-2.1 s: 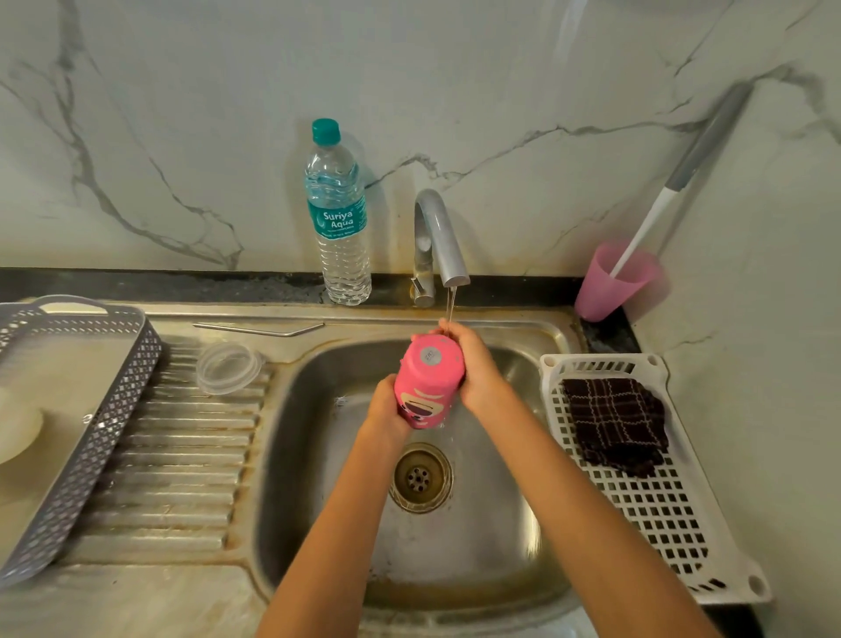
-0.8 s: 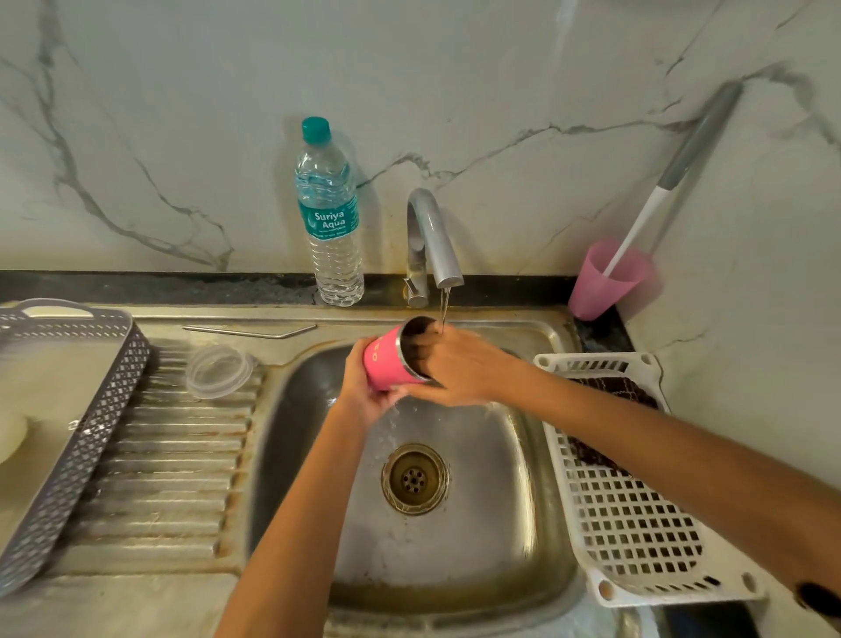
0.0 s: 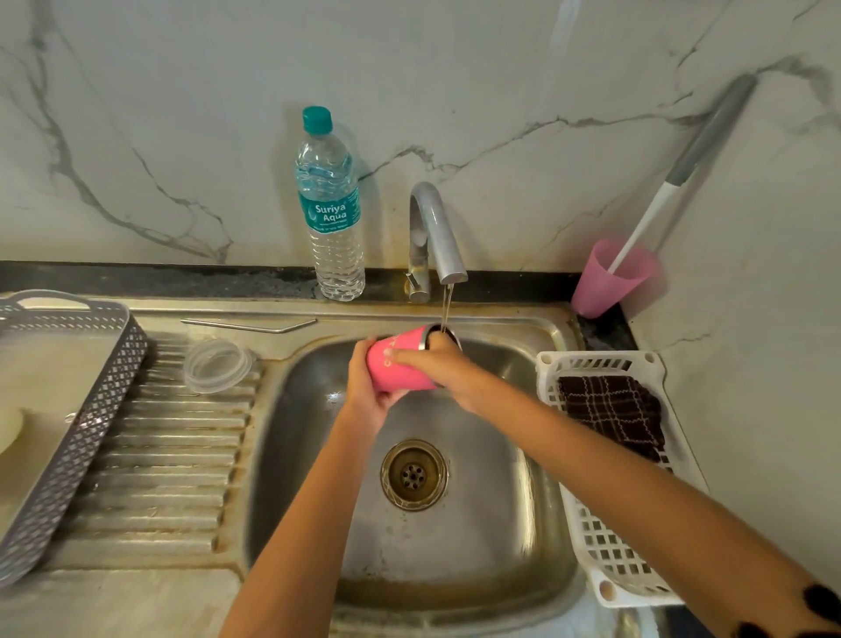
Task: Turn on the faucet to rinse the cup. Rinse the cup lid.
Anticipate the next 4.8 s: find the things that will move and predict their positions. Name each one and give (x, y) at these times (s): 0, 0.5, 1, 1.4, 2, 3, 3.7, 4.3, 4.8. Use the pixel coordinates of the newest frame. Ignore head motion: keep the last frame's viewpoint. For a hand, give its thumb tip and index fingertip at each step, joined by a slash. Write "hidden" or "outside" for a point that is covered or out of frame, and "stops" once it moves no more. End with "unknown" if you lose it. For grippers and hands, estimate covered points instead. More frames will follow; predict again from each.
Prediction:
pink cartoon tumbler cup: (407, 360) (421, 387) (429, 398) (429, 399) (398, 382) (153, 435) stops
clear round cup lid: (217, 364) (217, 364) (217, 364) (217, 364) (217, 364) (209, 369) (306, 353) (422, 366) (415, 357)
left hand: (382, 339)/(396, 343) (407, 340)/(432, 359) (414, 326)/(410, 358) (405, 325)/(405, 360) (360, 357)/(370, 373) (189, 453)/(132, 407) (248, 482)/(181, 453) (397, 342)/(428, 346) (401, 333)/(424, 338)
right hand: (383, 362)/(399, 349) (417, 338)/(417, 350) (424, 334)/(413, 357) (421, 335)/(417, 357) (387, 407)/(406, 354) (245, 387)/(224, 363) (320, 385)/(320, 372) (408, 394)/(411, 383) (407, 369)/(403, 360)

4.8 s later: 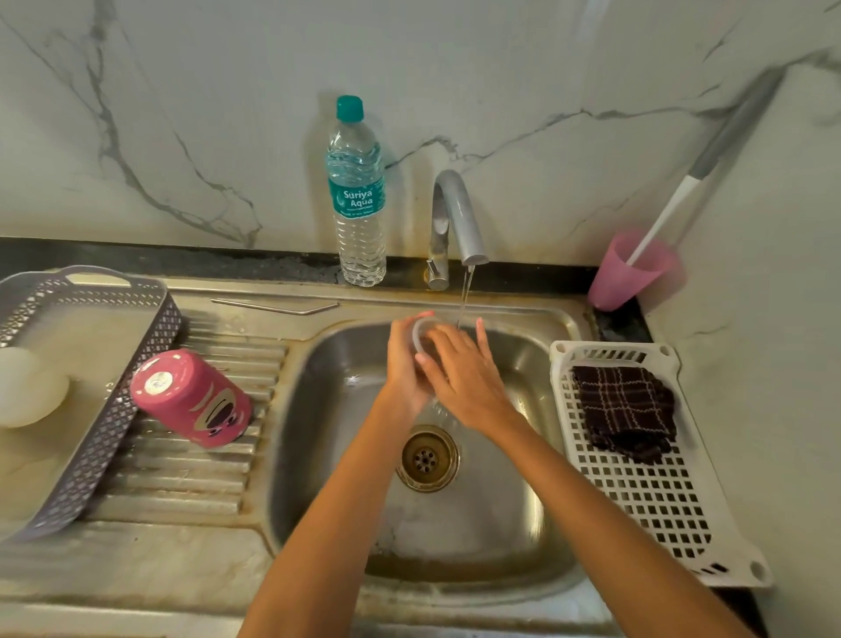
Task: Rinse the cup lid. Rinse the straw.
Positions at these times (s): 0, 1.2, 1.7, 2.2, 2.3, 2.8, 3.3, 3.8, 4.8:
clear round cup lid: (432, 339) (434, 346) (439, 341) (438, 344) (442, 355) (438, 354) (402, 361) (286, 335) (243, 332)
left hand: (420, 316)/(441, 322) (416, 321)/(439, 329) (418, 322)/(448, 325) (406, 319)/(426, 322) (419, 307)/(440, 319) (417, 308)/(436, 330) (380, 345)/(383, 348) (278, 339)/(255, 325) (278, 347)/(255, 312)
right hand: (425, 350)/(421, 342) (444, 319)/(430, 330) (450, 306)/(438, 321) (455, 316)/(440, 324) (452, 312)/(443, 330) (439, 308)/(426, 326) (412, 355)/(416, 339) (299, 333)/(307, 323) (325, 307)/(319, 311)

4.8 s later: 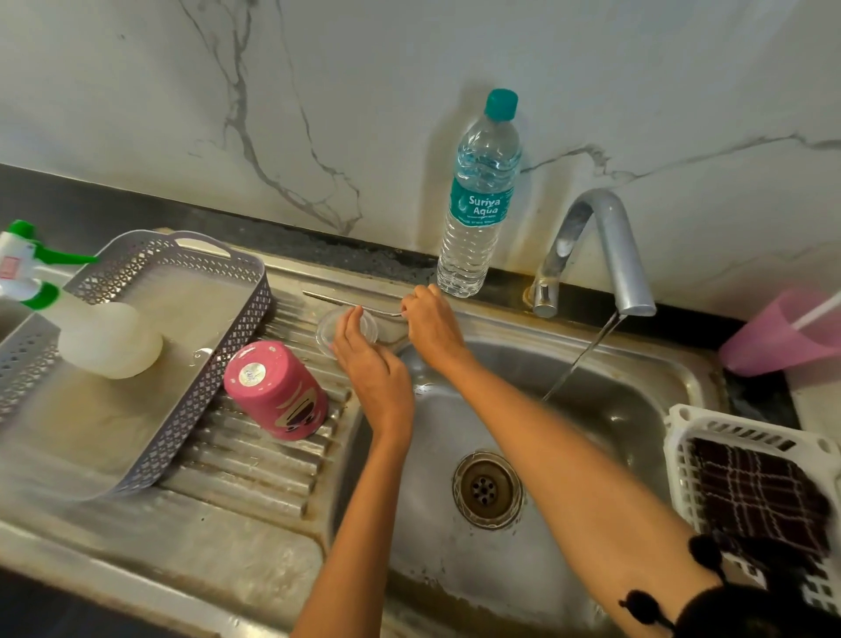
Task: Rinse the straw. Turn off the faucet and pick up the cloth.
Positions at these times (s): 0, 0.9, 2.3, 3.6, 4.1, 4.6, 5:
bent metal straw: (363, 309) (565, 362) (570, 375) (546, 378) (412, 309) (370, 303) (372, 304)
left hand: (372, 352)/(356, 311) (548, 378)/(564, 380) (523, 395)/(527, 389) (553, 342)/(553, 339) (396, 349)/(410, 356) (397, 378)/(417, 382) (415, 389)/(433, 395)
right hand: (419, 312)/(411, 315) (591, 373)/(592, 352) (610, 374)/(651, 359) (541, 423)/(531, 420) (460, 350)/(454, 344) (419, 310)/(410, 309) (440, 336)/(428, 336)

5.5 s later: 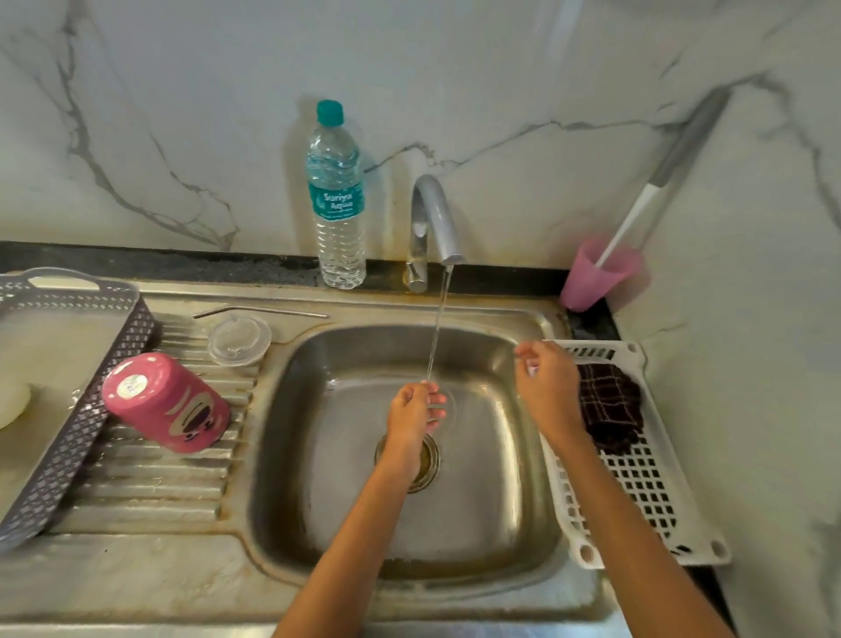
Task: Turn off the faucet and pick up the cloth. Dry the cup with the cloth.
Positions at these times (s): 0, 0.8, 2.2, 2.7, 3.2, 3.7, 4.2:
pink cartoon tumbler cup: (167, 403) (167, 403) (167, 403) (167, 403) (167, 403) (167, 403) (217, 386)
dark checked cloth: (610, 405) (610, 405) (610, 405) (597, 400) (551, 345) (359, 379) (372, 385)
left hand: (423, 391)/(437, 391) (411, 391)/(425, 393) (397, 383)/(410, 387) (433, 400)/(444, 403) (207, 444)/(276, 429) (180, 419)/(144, 440) (222, 367)/(160, 356)
right hand: (521, 361)/(513, 352) (532, 360)/(546, 343) (508, 355)/(503, 339) (563, 395)/(584, 386) (550, 325)/(563, 321) (382, 352)/(375, 361) (397, 346)/(368, 365)

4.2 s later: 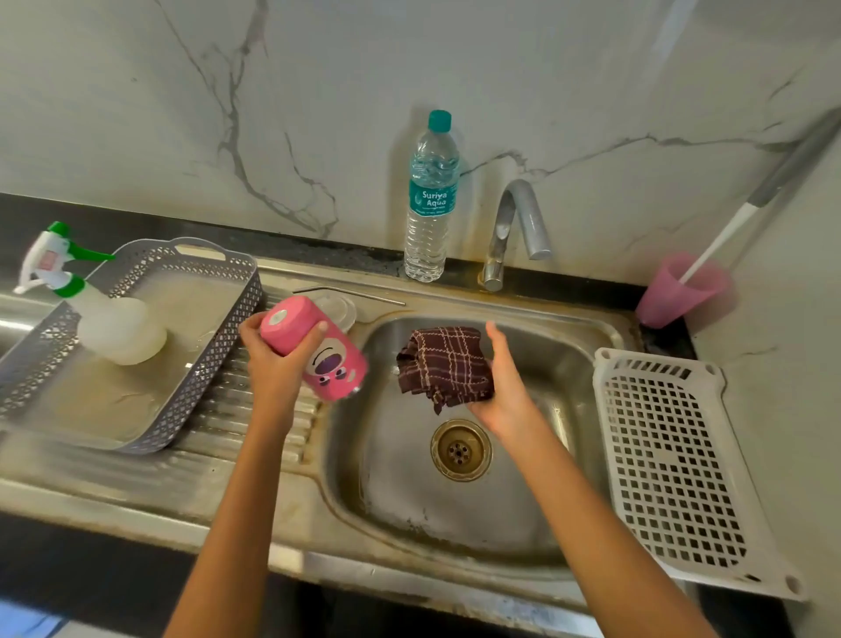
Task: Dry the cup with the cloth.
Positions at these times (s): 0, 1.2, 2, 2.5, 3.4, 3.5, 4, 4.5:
pink cartoon tumbler cup: (315, 347) (421, 369) (433, 377) (433, 383) (431, 380) (439, 387) (442, 374) (444, 375)
dark checked cloth: (445, 366) (458, 375) (480, 344) (459, 366) (484, 369) (486, 379) (493, 347) (486, 335)
left hand: (325, 329)/(277, 314) (436, 313)/(439, 333) (424, 331)/(456, 350) (442, 327)/(441, 340) (414, 334)/(448, 358) (420, 331)/(443, 358) (435, 330)/(449, 346) (428, 332)/(456, 350)
right hand: (475, 331)/(446, 345) (472, 407)/(434, 354) (465, 350)/(461, 318) (460, 394)/(442, 340) (467, 379)/(463, 348) (470, 393)/(464, 354) (473, 352)/(473, 325) (471, 341)/(469, 312)

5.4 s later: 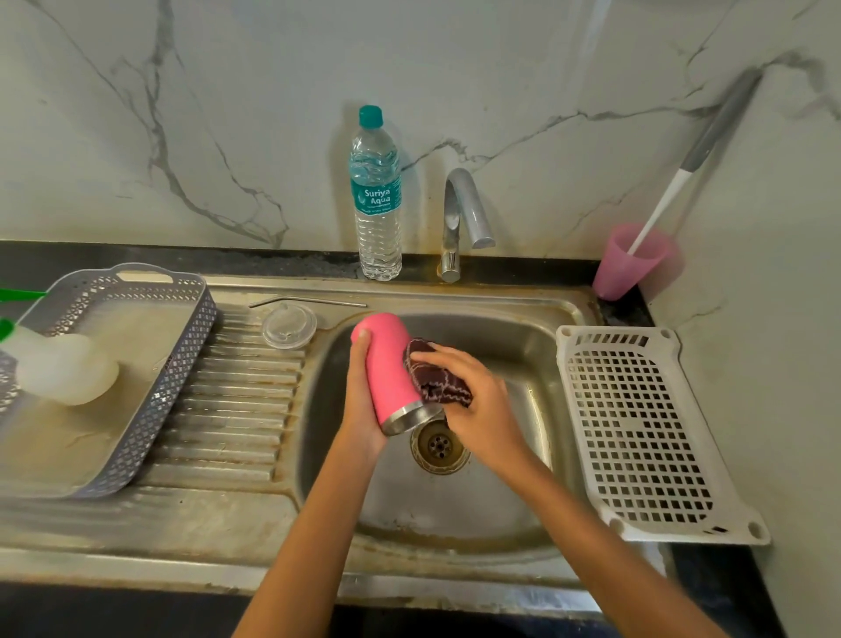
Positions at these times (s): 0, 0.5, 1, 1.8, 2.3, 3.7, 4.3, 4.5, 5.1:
pink cartoon tumbler cup: (393, 374) (412, 371) (409, 366) (422, 365) (397, 362) (403, 359) (390, 360) (408, 374) (417, 384)
dark checked cloth: (438, 376) (441, 364) (428, 356) (445, 332) (455, 368) (451, 371) (445, 372) (437, 345) (449, 338)
left hand: (377, 333)/(412, 346) (411, 323)/(422, 335) (436, 344)/(405, 320) (445, 397)/(424, 326) (415, 352)/(387, 317) (390, 331)/(416, 337) (372, 325)/(406, 334) (400, 334)/(431, 345) (422, 341)/(422, 342)
right hand: (449, 405)/(414, 355) (450, 392)/(424, 340) (437, 382)/(408, 342) (428, 317)/(424, 305) (442, 350)/(441, 336) (437, 339)/(430, 321) (431, 349)/(422, 327) (427, 340)/(423, 308) (437, 331)/(445, 300)

